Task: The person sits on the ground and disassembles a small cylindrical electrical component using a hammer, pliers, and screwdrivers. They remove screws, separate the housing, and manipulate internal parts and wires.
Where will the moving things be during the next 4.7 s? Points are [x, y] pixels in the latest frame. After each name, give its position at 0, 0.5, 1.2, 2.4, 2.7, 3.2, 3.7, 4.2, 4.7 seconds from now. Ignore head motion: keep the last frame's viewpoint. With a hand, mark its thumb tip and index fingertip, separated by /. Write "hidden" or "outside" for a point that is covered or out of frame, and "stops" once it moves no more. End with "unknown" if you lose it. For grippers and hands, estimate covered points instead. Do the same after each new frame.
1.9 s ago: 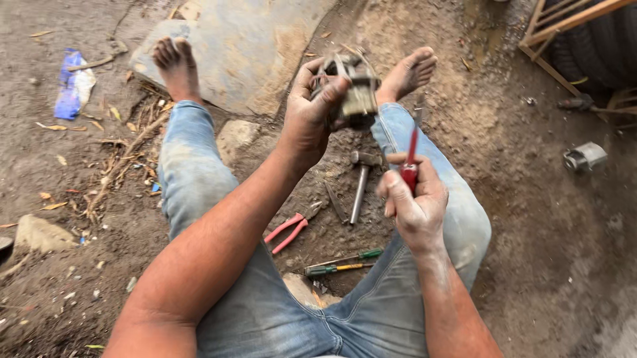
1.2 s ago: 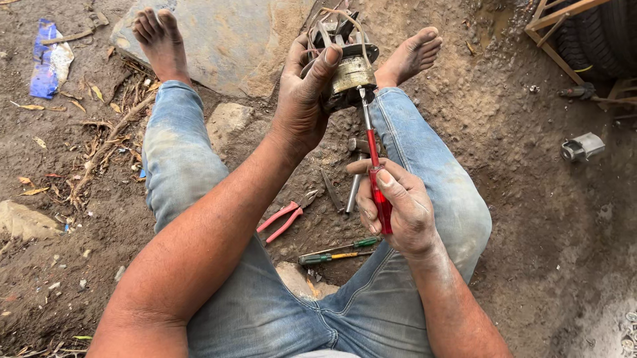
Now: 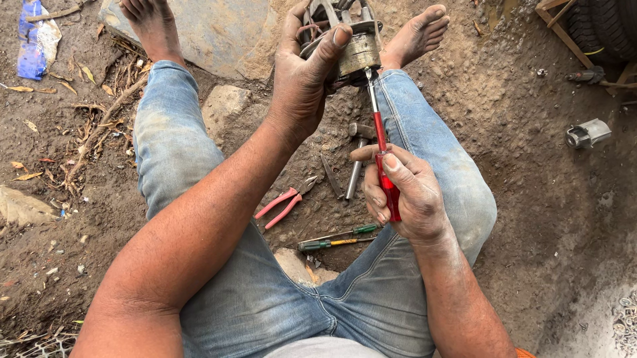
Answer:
small electric motor with wires: [348, 45] [346, 47] [350, 49] [352, 47] [337, 36] [343, 45] [349, 55] [350, 65] [355, 67]
red-handled screwdriver: [384, 157] [382, 163] [387, 161] [381, 148] [384, 140] [380, 142] [368, 167] [371, 174] [377, 175]
left hand: [337, 42]/[322, 4] [341, 46]/[323, 4] [335, 44]/[328, 13] [367, 57]/[339, 8] [358, 46]/outside [365, 61]/[327, 5] [375, 76]/[336, 16] [360, 64]/[338, 33] [360, 66]/[340, 37]
right hand: [392, 155]/[357, 156] [397, 156]/[356, 162] [402, 154]/[360, 160] [376, 160]/[364, 172] [384, 155]/[385, 143] [374, 153]/[377, 156] [367, 147]/[360, 156] [373, 141]/[354, 155] [382, 140]/[355, 155]

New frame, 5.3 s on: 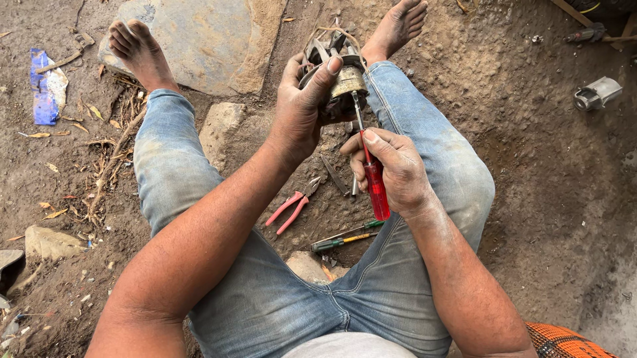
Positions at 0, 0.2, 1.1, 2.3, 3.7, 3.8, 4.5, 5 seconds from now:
small electric motor with wires: [336, 72] [339, 74] [338, 65] [346, 71] [293, 43] [296, 45] [326, 73] [345, 110]
red-handled screwdriver: [370, 167] [370, 168] [380, 173] [381, 126] [346, 151] [347, 148] [401, 131] [397, 124]
left hand: [331, 63]/[323, 50] [329, 68]/[320, 61] [358, 86]/[327, 31] [366, 92]/[330, 34] [287, 41]/[282, 19] [290, 43]/[284, 21] [349, 108]/[314, 19] [357, 139]/[350, 50]
right hand: [369, 131]/[346, 150] [369, 132]/[347, 150] [365, 130]/[364, 141] [370, 125]/[374, 119] [355, 149]/[331, 165] [354, 149]/[331, 162] [377, 138]/[374, 131] [381, 123]/[377, 125]

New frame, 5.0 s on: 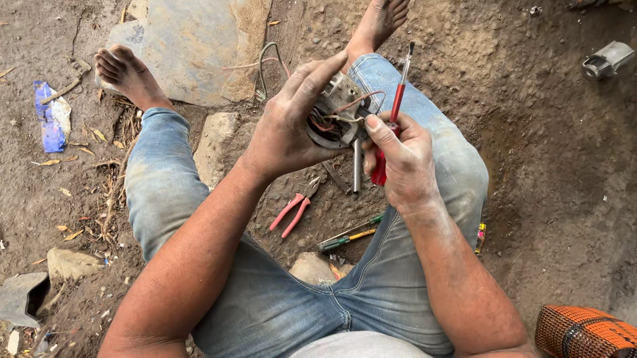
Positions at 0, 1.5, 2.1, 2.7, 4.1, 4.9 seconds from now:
small electric motor with wires: [337, 111] [288, 70] [288, 70] hidden [259, 170] [259, 170]
red-handled screwdriver: [393, 119] [421, 118] [396, 153] [418, 140] [390, 145] [396, 143]
flat brush holder plate: hidden [417, 95] [397, 132] [420, 119] [378, 122] [384, 125]
left hand: [352, 139]/[334, 53] [304, 87]/[272, 23] [291, 75]/[259, 28] [328, 184]/[328, 168] [367, 130]/[368, 127] [373, 139]/[368, 138]
right hand: [376, 120]/[373, 122] [403, 136]/[402, 95] [376, 162]/[389, 141] [413, 158]/[394, 116] [363, 159]/[374, 126] [368, 158]/[380, 127]

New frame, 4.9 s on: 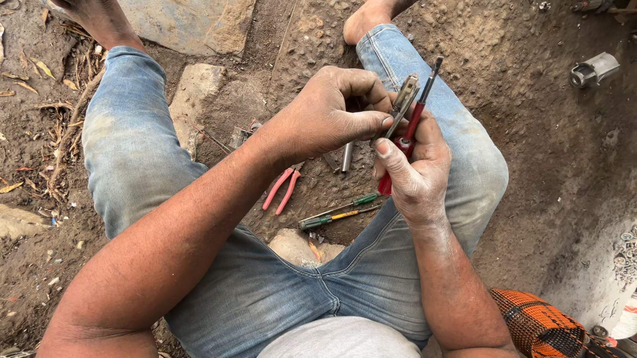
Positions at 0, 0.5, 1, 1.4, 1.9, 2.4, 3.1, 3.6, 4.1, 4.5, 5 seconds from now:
red-handled screwdriver: [410, 129] [395, 132] [428, 124] [429, 125] [413, 125] [429, 121] [450, 124] [439, 124] [437, 127] [437, 126] [421, 131]
flat brush holder plate: [401, 107] [384, 110] [388, 106] [395, 105] [386, 107] [397, 124] [386, 111] [389, 115] [388, 112] [391, 114] [371, 123]
left hand: [388, 122]/[381, 120] [385, 129]/[373, 128] [384, 116]/[379, 123] [394, 132]/[380, 109] [389, 128]/[379, 105] [390, 147]/[400, 107] [374, 130]/[394, 87] [375, 137]/[395, 95] [373, 132]/[393, 93] [375, 124]/[390, 97] [364, 127]/[377, 109]
right hand: [379, 142]/[393, 109] [367, 148]/[377, 118] [398, 125]/[401, 115] [397, 125]/[399, 123] [387, 128]/[390, 128] [403, 130]/[403, 121] [418, 128]/[419, 112] [397, 128]/[415, 110] [407, 129]/[413, 110] [397, 131]/[413, 117] [387, 141]/[398, 126]

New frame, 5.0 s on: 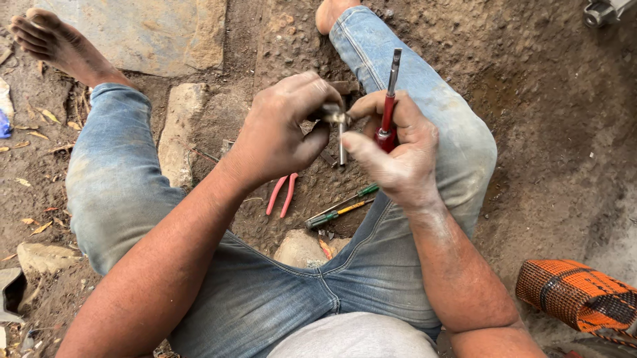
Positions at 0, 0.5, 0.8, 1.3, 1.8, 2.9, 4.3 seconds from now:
red-handled screwdriver: [387, 114] hidden hidden hidden hidden hidden [351, 139]
flat brush holder plate: [333, 115] [318, 99] [321, 112] [324, 117] [325, 111] [320, 118] [307, 101]
left hand: [328, 120]/[335, 100] [330, 117]/[327, 89] [334, 130]/[330, 103] [335, 134]/[326, 103] [336, 127]/[330, 91] [332, 128]/[318, 129] [332, 124]/[311, 112]
right hand: [353, 131]/[363, 113] [356, 120]/[336, 120] [347, 130]/[343, 145] [345, 132]/[334, 155] [345, 128]/[339, 161] [329, 139]/[337, 128] [329, 146]/[321, 139]

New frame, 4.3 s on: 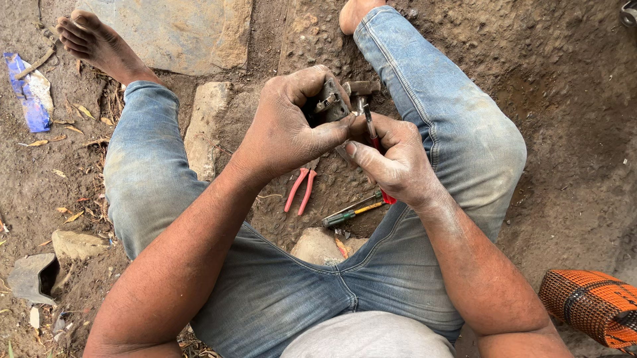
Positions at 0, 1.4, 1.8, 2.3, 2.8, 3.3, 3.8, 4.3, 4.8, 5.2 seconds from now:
red-handled screwdriver: [374, 139] [409, 132] [411, 134] [413, 136] [431, 138] [422, 136] [421, 136] [418, 137] [420, 128] [396, 126]
flat brush holder plate: [334, 101] [363, 112] [357, 120] [367, 128] [397, 121] [384, 110] [384, 113] [374, 117] [357, 105] [333, 76]
small coil spring: hidden hidden [361, 121] [359, 116] [356, 111] [353, 106] [342, 117] [347, 118] hidden hidden
left hand: [358, 123]/[337, 112] [353, 129]/[353, 126] [336, 102]/[359, 116] [358, 128]/[367, 125] [357, 153]/[358, 149] [350, 115]/[367, 110] [344, 90]/[362, 120] [350, 86]/[369, 123] [365, 110]/[362, 108] [331, 67]/[341, 71]
right hand: [353, 145]/[344, 138] [387, 109]/[382, 107] [396, 107]/[386, 103] [400, 108]/[389, 103] [434, 97]/[420, 93] [422, 92]/[413, 92] [415, 92]/[404, 96] [410, 94]/[398, 97] [392, 101]/[394, 94] [369, 121]/[372, 113]

